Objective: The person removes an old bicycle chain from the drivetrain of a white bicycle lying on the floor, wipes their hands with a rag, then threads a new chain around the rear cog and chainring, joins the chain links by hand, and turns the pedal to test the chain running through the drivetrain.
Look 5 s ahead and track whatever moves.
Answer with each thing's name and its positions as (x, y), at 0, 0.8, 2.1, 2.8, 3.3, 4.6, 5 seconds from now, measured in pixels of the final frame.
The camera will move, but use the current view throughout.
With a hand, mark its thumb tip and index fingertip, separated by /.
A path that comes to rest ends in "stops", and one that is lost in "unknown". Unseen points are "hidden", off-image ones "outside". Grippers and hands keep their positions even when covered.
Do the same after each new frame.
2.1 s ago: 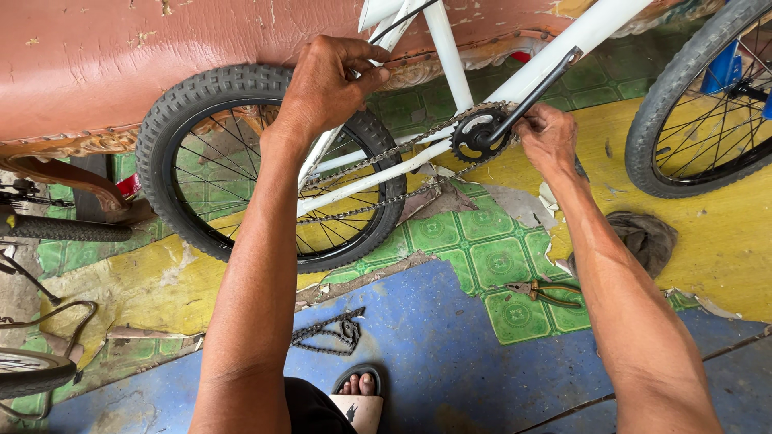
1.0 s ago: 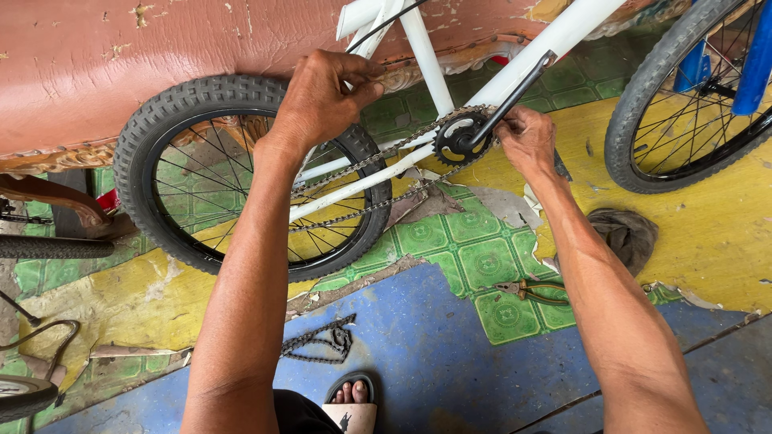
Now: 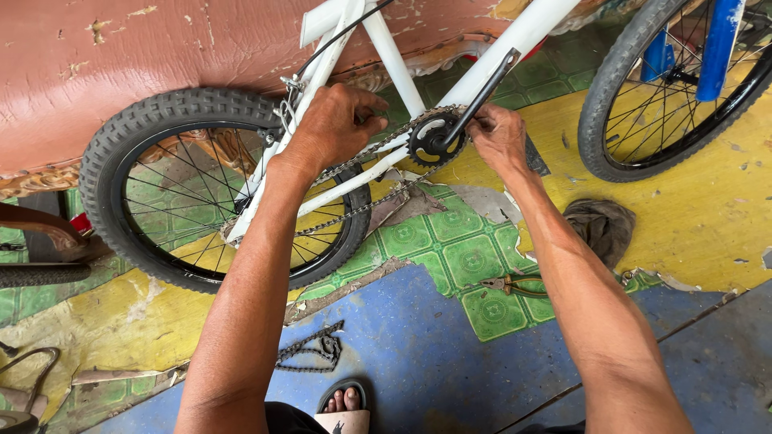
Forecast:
long silver bicycle chain: (376, 147) (395, 190) (409, 186) (407, 188) (409, 185) (420, 193) (421, 193)
left hand: (382, 125)/(384, 107) (389, 142)/(392, 123) (422, 144)/(423, 109) (425, 151)/(424, 110) (425, 151)/(427, 108) (437, 121)/(442, 100) (444, 116)/(446, 102)
right hand: (469, 124)/(467, 115) (467, 126)/(465, 113) (473, 123)/(465, 119) (468, 133)/(467, 120) (476, 122)/(474, 117) (481, 113)/(483, 106) (486, 117)/(487, 113)

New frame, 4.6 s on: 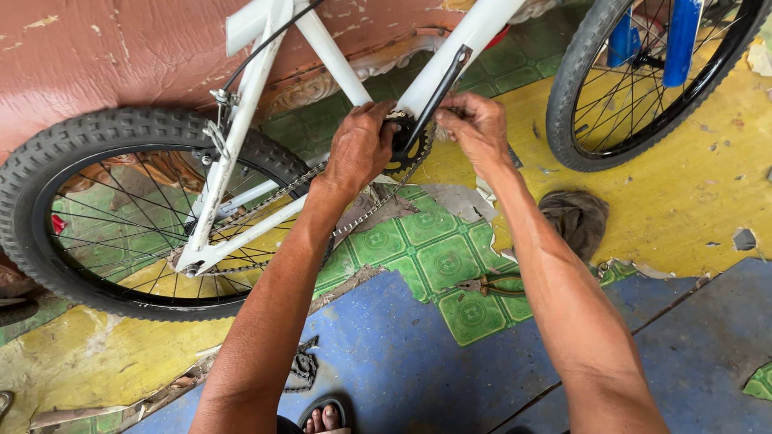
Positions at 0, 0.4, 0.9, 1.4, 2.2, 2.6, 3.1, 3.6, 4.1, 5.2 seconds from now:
long silver bicycle chain: (379, 205) (380, 204) (382, 200) (384, 194) (384, 181) (386, 183) (402, 170) (403, 173) (400, 173) (344, 208)
left hand: (390, 128)/(393, 104) (396, 122)/(397, 107) (395, 124)/(396, 108) (393, 125)/(397, 109) (392, 132)/(396, 109) (388, 152)/(396, 107) (394, 165)/(393, 106) (394, 169)/(393, 105) (390, 165)/(393, 106) (420, 169)/(394, 103)
right hand: (438, 115)/(439, 107) (444, 118)/(445, 114) (447, 110)/(449, 109) (468, 102)/(467, 100) (486, 81)/(486, 80) (495, 93)/(493, 96) (503, 95)/(502, 99) (505, 99)/(503, 102) (503, 95)/(501, 99) (476, 72)/(475, 75)

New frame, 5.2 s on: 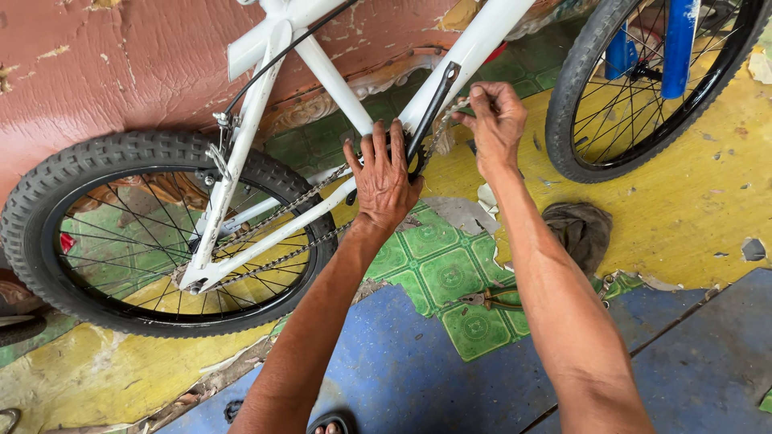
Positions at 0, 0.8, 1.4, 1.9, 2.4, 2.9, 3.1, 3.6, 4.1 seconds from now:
long silver bicycle chain: (345, 225) (334, 176) (337, 175) (322, 192) (323, 188) (320, 190) (310, 197) (322, 186) (319, 189)
left hand: (421, 185)/(394, 121) (409, 183)/(385, 116) (403, 123)/(395, 107) (406, 119)/(396, 117) (400, 122)/(394, 114) (382, 137)/(380, 129) (368, 142)/(370, 130) (309, 116)/(292, 81) (133, 126)/(113, 108)
right hand: (474, 90)/(473, 92) (433, 102)/(428, 98) (432, 112)/(426, 90) (429, 134)/(424, 119) (436, 135)/(424, 124) (430, 139)/(418, 126) stops

